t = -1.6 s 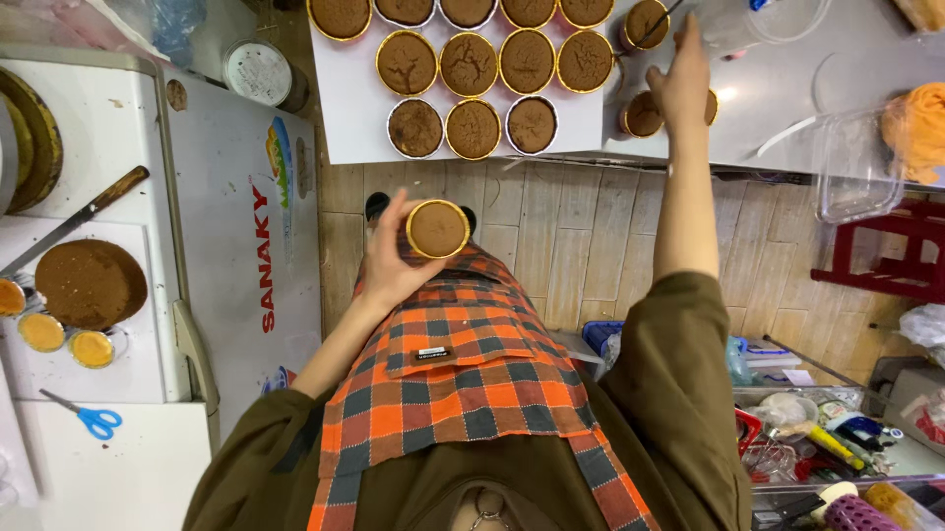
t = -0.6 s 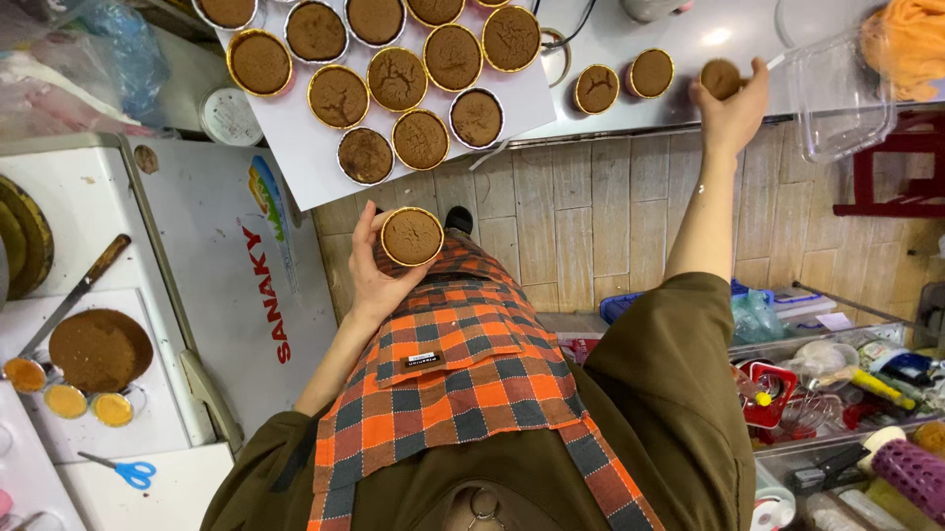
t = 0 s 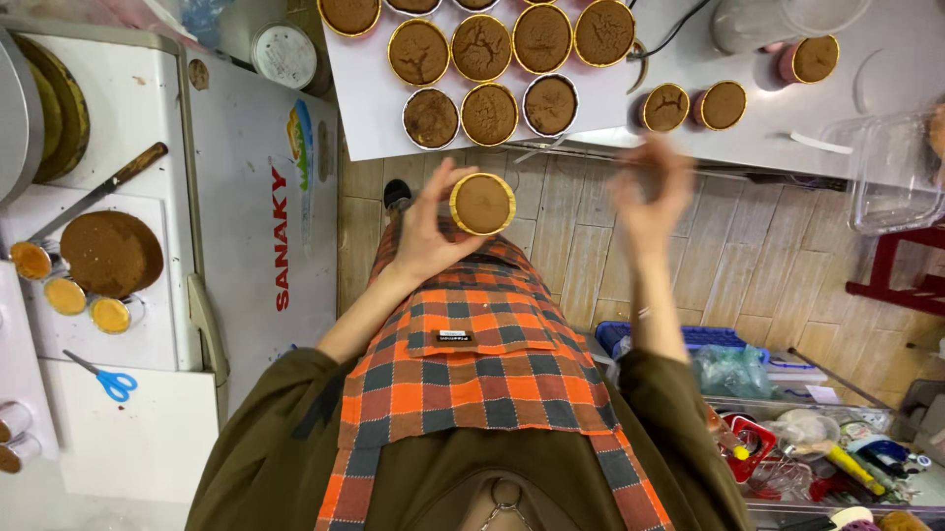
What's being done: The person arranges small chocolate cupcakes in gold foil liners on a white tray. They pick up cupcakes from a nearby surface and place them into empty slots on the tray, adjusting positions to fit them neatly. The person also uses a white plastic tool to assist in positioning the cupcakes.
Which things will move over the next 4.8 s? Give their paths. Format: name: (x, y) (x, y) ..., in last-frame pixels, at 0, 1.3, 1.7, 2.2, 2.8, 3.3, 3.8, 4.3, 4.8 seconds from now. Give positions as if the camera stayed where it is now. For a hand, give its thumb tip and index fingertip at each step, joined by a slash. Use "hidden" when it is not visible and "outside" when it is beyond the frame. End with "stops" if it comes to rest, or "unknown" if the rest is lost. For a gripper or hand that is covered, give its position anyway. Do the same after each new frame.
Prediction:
chocolate cupcake in gold liner: (481, 204) (640, 99) (673, 87) stops
chocolate cupcake in silver liner: (430, 118) (391, 119) (428, 166) (429, 170) (469, 194) (655, 154) (751, 132) stops
chocolate cupcake in silver liner: (549, 105) (549, 105) (525, 97) (659, 126) (627, 105) stops
chocolate cupcake in gold liner: (489, 114) (489, 114) (489, 114) (489, 114) (489, 114) (489, 114) (465, 103) (520, 191) (658, 144)
left hand: (486, 235)/(448, 162) (425, 140)/(360, 80) (451, 189)/(427, 134) (455, 193)/(429, 140) (480, 227)/(464, 148) (474, 176)/(445, 115) (487, 149)/(428, 76) (521, 226)/(486, 133) (482, 225)/(462, 152)
right hand: (626, 179)/(658, 138) (624, 120)/(670, 99) (503, 134)/(565, 63) (631, 123)/(687, 109) (561, 200)/(601, 163) (618, 153)/(680, 129) (655, 135)/(731, 136) (510, 226)/(581, 170) (625, 139)/(704, 142)

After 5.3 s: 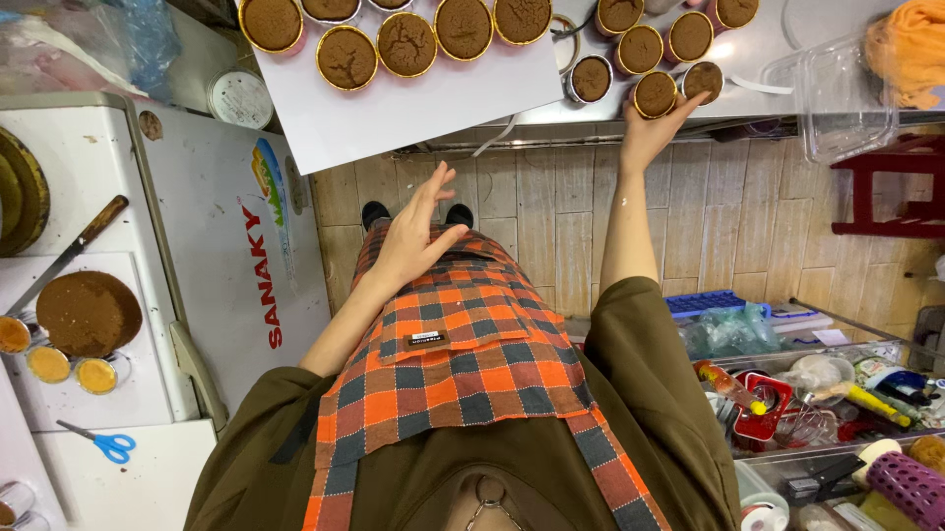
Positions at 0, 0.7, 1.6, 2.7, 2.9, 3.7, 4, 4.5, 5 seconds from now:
chocolate cupcake in gold liner: (654, 93) (709, 136) stops
chocolate cupcake in pink-gold liner: (406, 44) (406, 44) (447, 81) outside outside outside stops
chocolate cupcake in pink-gold liner: (464, 27) (464, 27) (482, 42) (298, 90) (102, 130) outside stops
left hand: (465, 230)/(441, 164) (429, 109)/(413, 54) (475, 118)/(436, 52) (66, 191)/outside (37, 183)/outside outside outside (509, 220)/(521, 144) (540, 175)/(550, 102)
right hand: (628, 101)/(711, 88) (557, 100)/(599, 55) (488, 85)/(514, 26) (372, 104)/(359, 48) (210, 131)/(170, 82) (106, 124)/(11, 67) (341, 150)/(320, 112) (574, 166)/(586, 137) (591, 139)/(621, 102)

